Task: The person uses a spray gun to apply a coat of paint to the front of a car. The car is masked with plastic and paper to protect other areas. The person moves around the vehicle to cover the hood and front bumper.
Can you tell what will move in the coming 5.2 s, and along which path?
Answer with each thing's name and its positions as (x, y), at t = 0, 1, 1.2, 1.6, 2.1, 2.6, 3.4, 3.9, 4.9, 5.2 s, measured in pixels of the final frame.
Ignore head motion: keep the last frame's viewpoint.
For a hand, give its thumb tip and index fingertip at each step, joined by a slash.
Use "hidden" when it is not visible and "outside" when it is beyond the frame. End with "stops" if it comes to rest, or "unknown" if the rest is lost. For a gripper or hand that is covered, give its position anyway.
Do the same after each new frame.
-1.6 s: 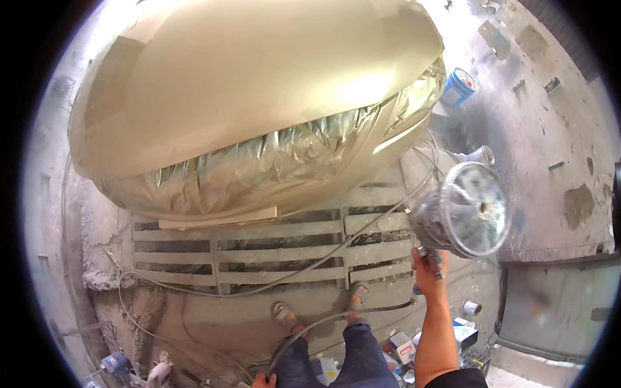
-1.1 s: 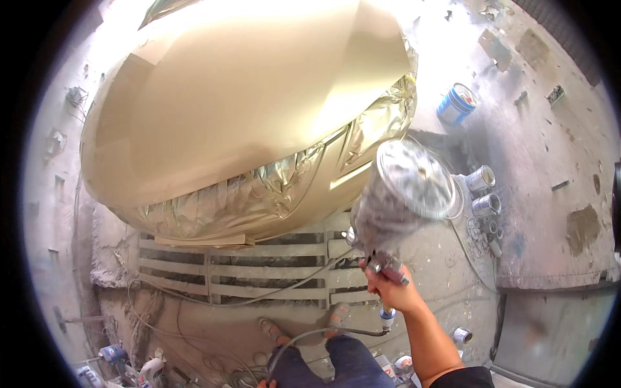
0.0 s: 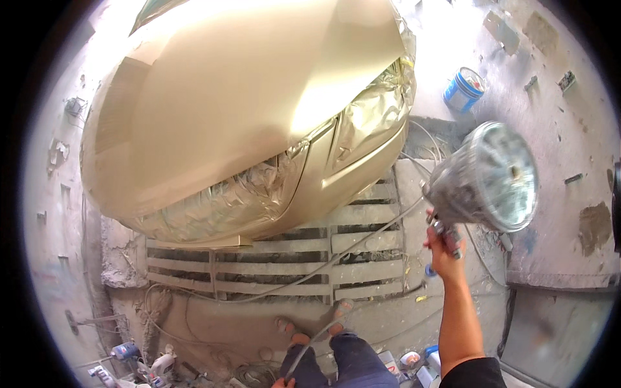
paint spray gun with metal cup: (466, 192) (459, 238) (399, 265) (287, 317) (380, 268) (308, 266) (387, 284) (289, 306) (427, 219) (461, 205)
long grey air hose: (335, 320) (343, 310) (327, 334) (300, 364) (317, 337) (290, 348) (326, 336) (319, 344) (361, 322) (362, 309)
left hand: (294, 380)/(288, 382) (305, 380)/(300, 382) (309, 386)/outside outside outside outside outside outside (349, 382)/(339, 384) (355, 380)/(351, 385)
right hand: (428, 232)/(431, 232) (416, 255)/(418, 242) (388, 255)/(381, 253) (300, 316)/(295, 299) (353, 286)/(353, 280) (293, 296)/(292, 296) (355, 288)/(360, 279) (309, 305)/(305, 289) (407, 257)/(406, 251) (436, 236)/(433, 228)

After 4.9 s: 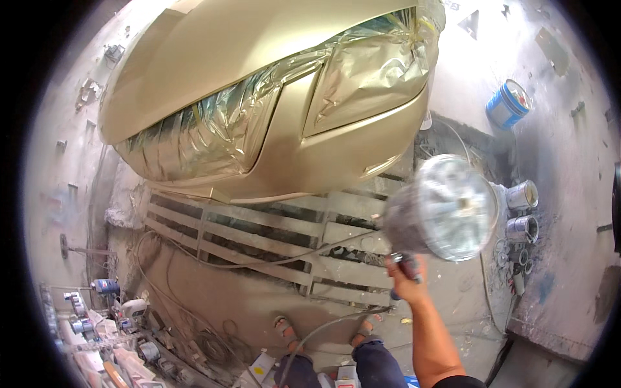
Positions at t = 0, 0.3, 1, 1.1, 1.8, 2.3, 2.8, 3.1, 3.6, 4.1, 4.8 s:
paint spray gun with metal cup: (427, 219) (475, 208) (472, 172) (502, 169) (502, 97) (520, 70) (434, 242) (430, 219) (488, 189) (377, 272) (352, 266)
long grey air hose: (325, 326) (332, 312) (323, 322) (330, 322) (406, 297) (438, 259) (375, 335) (380, 318) (405, 304) (363, 347) (374, 335)
left hand: (286, 386)/(277, 383) (294, 387)/outside (284, 382)/(284, 383) (283, 381)/(282, 384) (373, 375)/(359, 372) (404, 364)/(390, 365) outside outside (380, 381)/(371, 378) outside outside
right hand: (389, 262)/(390, 254) (431, 242)/(431, 231) (428, 228)/(427, 233) (467, 215)/(460, 220) (501, 139)/(503, 155) (515, 91)/(511, 97) (419, 251)/(419, 249) (403, 249)/(404, 247) (460, 207)/(463, 202) (371, 262)/(373, 261) (363, 259)/(363, 241)

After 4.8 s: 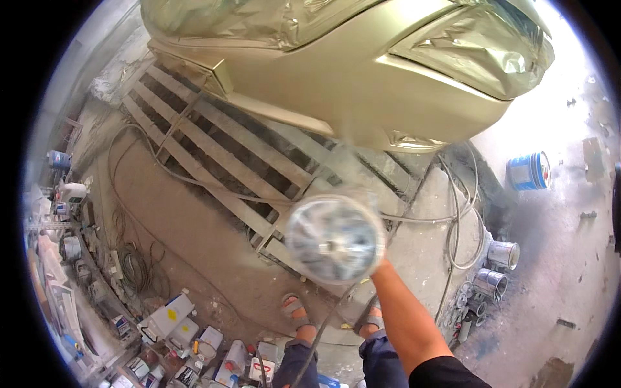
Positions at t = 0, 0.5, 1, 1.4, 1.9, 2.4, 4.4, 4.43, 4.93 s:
paint spray gun with metal cup: (335, 238) (447, 235) (258, 211) (421, 232) (317, 213) (464, 248) (503, 203) (502, 204) (547, 154)
long grey air hose: (322, 328) (343, 325) (312, 316) (341, 319) (328, 322) (341, 332) (391, 279) (396, 281) (425, 273)
left hand: outside/(287, 387) outside/(287, 386) (278, 377)/(273, 372) (297, 381)/(291, 375) (293, 383)/(287, 377) (283, 387)/(277, 381) (380, 365)/(367, 367) (384, 365)/(371, 367) (410, 360)/(399, 364)
right hand: (353, 235)/(362, 214) (412, 245)/(414, 236) (298, 218)/(298, 196) (391, 247)/(395, 234) (346, 235)/(349, 214) (430, 263)/(434, 255) (491, 217)/(490, 210) (490, 222)/(489, 215) (544, 187)/(543, 188)

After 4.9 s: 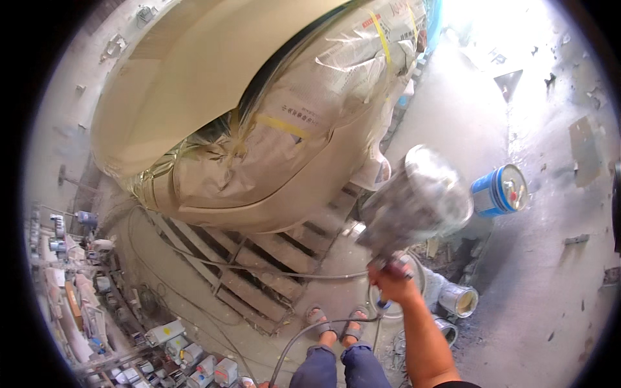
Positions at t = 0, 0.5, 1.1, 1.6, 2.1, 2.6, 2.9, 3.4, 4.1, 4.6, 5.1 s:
paint spray gun with metal cup: (400, 218) (466, 174) (487, 108) (404, 241) (475, 142) (351, 305) (442, 198) (391, 278) (433, 184) (391, 220) (371, 222)
long grey air hose: (312, 326) (333, 316) (366, 303) (348, 335) (362, 312) (324, 368) (348, 320) (342, 342) (361, 314) (345, 337) (343, 340)
left hand: (276, 386)/(271, 387) (281, 383)/(277, 384) (306, 384)/(302, 383) outside (327, 387)/outside outside outside outside outside outside outside
right hand: (372, 270)/(373, 272) (429, 217)/(426, 210) (466, 141)/(465, 150) (400, 278)/(393, 263) (449, 175)/(447, 173) (360, 299)/(358, 296) (408, 229)/(408, 229) (375, 281)/(372, 273) (407, 218)/(410, 215) (376, 258)/(376, 254) (363, 255)/(366, 253)

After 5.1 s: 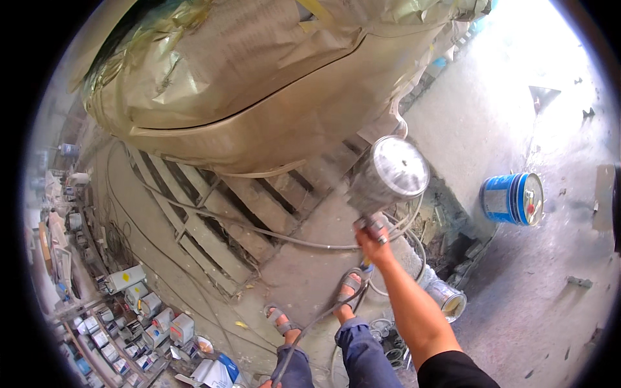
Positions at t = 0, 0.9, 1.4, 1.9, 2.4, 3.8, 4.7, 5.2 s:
paint spray gun with metal cup: (380, 188) (406, 274) (564, 166) (467, 249) (413, 198) (340, 208) (317, 212) (352, 214)
long grey air hose: (312, 322) (310, 336) (351, 288) (307, 330) (284, 304) (231, 302) (217, 308) (211, 282)
left hand: (281, 383)/(275, 380) (278, 380)/(274, 377) (281, 377)/(275, 375) (235, 368)/(229, 364) (202, 339)/(199, 337) (154, 323)/(149, 319) (151, 329)/(143, 323) (141, 330)/(137, 326)
right hand: (362, 228)/(365, 227) (388, 276)/(385, 274) (521, 184)/(517, 176) (420, 272)/(421, 259) (382, 220)/(378, 227) (317, 229)/(313, 234) (294, 238)/(290, 239) (320, 221)/(313, 223)

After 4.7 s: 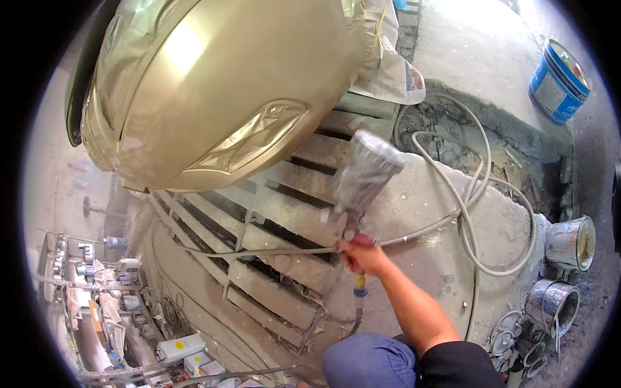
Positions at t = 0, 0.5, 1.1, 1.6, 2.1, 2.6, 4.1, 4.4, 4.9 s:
paint spray gun with metal cup: (357, 194) (398, 164) (405, 191) (257, 261) (269, 272) (211, 258) (215, 253) (262, 263) (246, 250)
long grey air hose: (272, 370) (263, 339) (268, 349) (229, 377) (156, 347) (137, 339) (151, 265) (168, 268) (157, 261)
left hand: outside/(168, 387) outside (178, 379)/(176, 379) (172, 379)/(167, 379) (116, 352)/(114, 350) (97, 302)/(97, 301) (115, 246)/(115, 241) (114, 246)/(114, 241) (103, 244)/(103, 237)
right hand: (341, 242)/(338, 246) (362, 198)/(356, 208) (361, 231)/(361, 236) (252, 306)/(258, 303) (248, 298)/(261, 289) (190, 282)/(193, 291) (198, 272)/(202, 273) (240, 266)/(243, 266) (222, 257)/(223, 261)

